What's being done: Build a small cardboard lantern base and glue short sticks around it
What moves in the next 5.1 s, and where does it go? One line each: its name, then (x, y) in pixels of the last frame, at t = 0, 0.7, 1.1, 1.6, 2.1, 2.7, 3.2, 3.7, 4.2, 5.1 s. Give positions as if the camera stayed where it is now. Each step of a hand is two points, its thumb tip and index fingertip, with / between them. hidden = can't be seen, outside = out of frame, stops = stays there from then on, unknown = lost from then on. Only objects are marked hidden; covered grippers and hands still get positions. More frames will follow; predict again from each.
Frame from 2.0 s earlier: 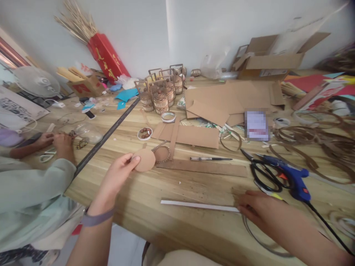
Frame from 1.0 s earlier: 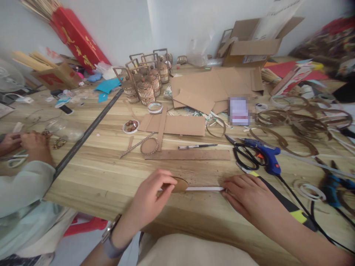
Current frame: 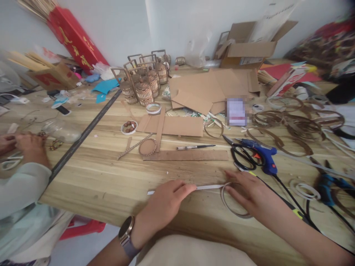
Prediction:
round cardboard disc: (186, 186) (183, 187) (184, 187) (187, 186) (188, 185) (189, 187) (189, 186) (183, 189) (186, 188) (169, 166)
narrow corrugated cardboard strip: (195, 188) (170, 191) (180, 191) (187, 189) (188, 188) (189, 190) (189, 189) (199, 189) (197, 189) (176, 157)
thin roll of double-sided tape: (239, 200) (239, 200) (239, 200) (239, 200) (239, 200) (239, 200) (239, 200) hidden hidden (204, 198)
left hand: (179, 190)/(195, 189) (153, 193)/(153, 196) (170, 187)/(172, 182) (183, 185)/(184, 181) (184, 186)/(187, 182) (183, 190)/(186, 191) (180, 189)/(189, 191) (182, 192)/(190, 193) (185, 195)/(194, 194) (193, 186)/(200, 178)
right hand: (227, 185)/(220, 173) (193, 187)/(191, 193) (194, 187)/(191, 192) (193, 188)/(192, 194) (194, 187)/(194, 195) (193, 188)/(192, 195) (193, 188)/(191, 195) (221, 189)/(218, 189) (210, 185)/(204, 188) (206, 198)/(195, 192)

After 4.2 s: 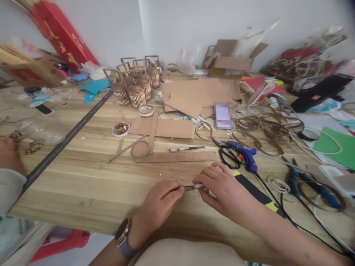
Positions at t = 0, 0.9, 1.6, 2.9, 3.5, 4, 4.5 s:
round cardboard disc: (179, 188) (162, 167) stops
narrow corrugated cardboard strip: (190, 188) (169, 158) (147, 190) (144, 197) (152, 193) (187, 185) (185, 185)
thin roll of double-sided tape: hidden (197, 195) hidden (212, 182) (211, 170) (210, 165) (211, 167)
left hand: (179, 194)/(187, 192) (186, 185)/(193, 177) (179, 184)/(182, 191) (185, 187)/(187, 195) (188, 182)/(190, 192) (190, 174)/(188, 184) (187, 171)/(189, 182)
right hand: (202, 184)/(196, 187) (198, 196)/(188, 191) (202, 184)/(198, 188) (203, 182)/(197, 182) (202, 178)/(201, 182) (203, 185)/(194, 182) (200, 185)/(190, 178)

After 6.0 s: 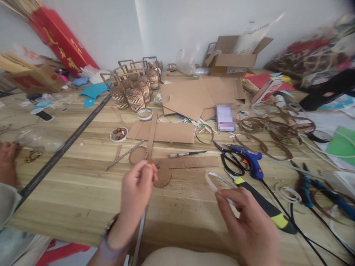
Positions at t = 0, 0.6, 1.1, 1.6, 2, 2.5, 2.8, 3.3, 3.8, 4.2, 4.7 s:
narrow corrugated cardboard strip: (142, 222) (190, 182) (191, 190) (188, 186) (187, 181) (193, 185) (195, 188) (197, 190) (199, 193) (197, 193) (201, 193)
thin roll of double-sided tape: (223, 191) (208, 198) (206, 198) (204, 193) stops
black scissors: (230, 160) (230, 160) (230, 160) (228, 158) (243, 176) (216, 206) (217, 209) (221, 212) (234, 180) (222, 164) (222, 164)
left hand: (152, 168)/(157, 180) (190, 182)/(192, 200) (186, 189)/(193, 195) (186, 186)/(187, 204) (185, 183)/(187, 200) (191, 186)/(188, 206) (195, 190)/(193, 209) (198, 191)/(195, 211) (199, 191)/(203, 209) (198, 192)/(201, 207) (187, 200)/(190, 213)
right hand: (216, 193)/(214, 192) (211, 208)/(211, 215) (207, 205)/(207, 215) (235, 162)/(232, 157) (243, 188)/(232, 166) (219, 221)/(203, 203) (225, 228)/(201, 207) (225, 230)/(202, 210) (234, 181)/(231, 170) (223, 166)/(220, 158) (229, 175)/(229, 180)

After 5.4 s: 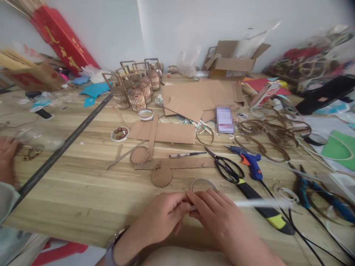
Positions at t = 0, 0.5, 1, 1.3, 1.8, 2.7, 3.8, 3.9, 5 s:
narrow corrugated cardboard strip: (241, 204) (246, 214) (251, 216) (245, 212) (236, 211) (233, 203) (188, 196) (186, 191) (174, 182)
white tape backing paper: hidden hidden hidden hidden hidden hidden (202, 196) (210, 191) hidden
left hand: (193, 201)/(194, 216) (186, 199)/(182, 201) (184, 198)/(181, 200) (185, 196)/(182, 198) (184, 196)/(182, 198) (186, 206)/(187, 213) (181, 198)/(179, 200) (172, 193)/(168, 196) (145, 185)/(142, 180)
right hand: (194, 207)/(185, 195) (200, 203)/(191, 192) (202, 200)/(195, 191) (200, 200)/(193, 191) (196, 199)/(190, 190) (195, 198)/(191, 203) (211, 190)/(210, 201) (224, 187)/(223, 195) unknown

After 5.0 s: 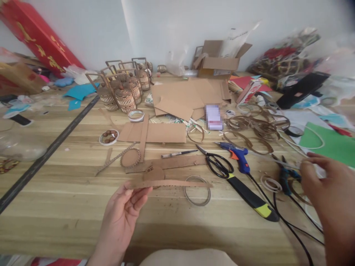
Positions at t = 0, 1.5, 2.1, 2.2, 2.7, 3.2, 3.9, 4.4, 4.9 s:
round cardboard disc: (154, 176) (156, 176) (171, 198) (172, 198) (172, 200) (173, 201) (172, 201) (167, 201) (166, 201)
narrow corrugated cardboard strip: (165, 183) hidden (183, 202) (183, 203) (183, 203) (183, 203) (182, 203) (176, 203) (175, 203)
left hand: (136, 189)/(132, 184) (154, 181)/(150, 170) (163, 201)/(170, 198) (163, 203)/(171, 201) (164, 205)/(172, 202) (164, 205)/(173, 204) (158, 206)/(174, 203) (151, 209)/(155, 205) (153, 205)/(158, 205)

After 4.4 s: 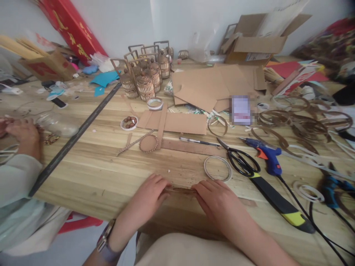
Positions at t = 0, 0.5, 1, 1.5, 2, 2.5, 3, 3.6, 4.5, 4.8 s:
round cardboard disc: (183, 189) (182, 189) (183, 189) (192, 186) (196, 190) (196, 187) (178, 163) (181, 172) (183, 176) (187, 181)
narrow corrugated cardboard strip: (191, 193) (190, 192) (189, 192) (199, 195) (203, 201) (211, 204) (219, 175) (221, 179) (226, 178) (224, 180)
left hand: (166, 193)/(170, 191) (169, 191)/(173, 191) (167, 187)/(170, 195) (170, 186)/(176, 178) (178, 187)/(183, 193) (188, 191)/(186, 174) (179, 162)/(178, 160) (189, 171)/(184, 165) (189, 174)/(186, 168) (195, 181)/(191, 176)
right hand: (198, 190)/(195, 197) (199, 189)/(196, 197) (202, 190)/(196, 197) (203, 186)/(204, 195) (208, 189)/(211, 202) (207, 188)/(209, 198) (205, 205)/(200, 209) (217, 177)/(213, 179) stops

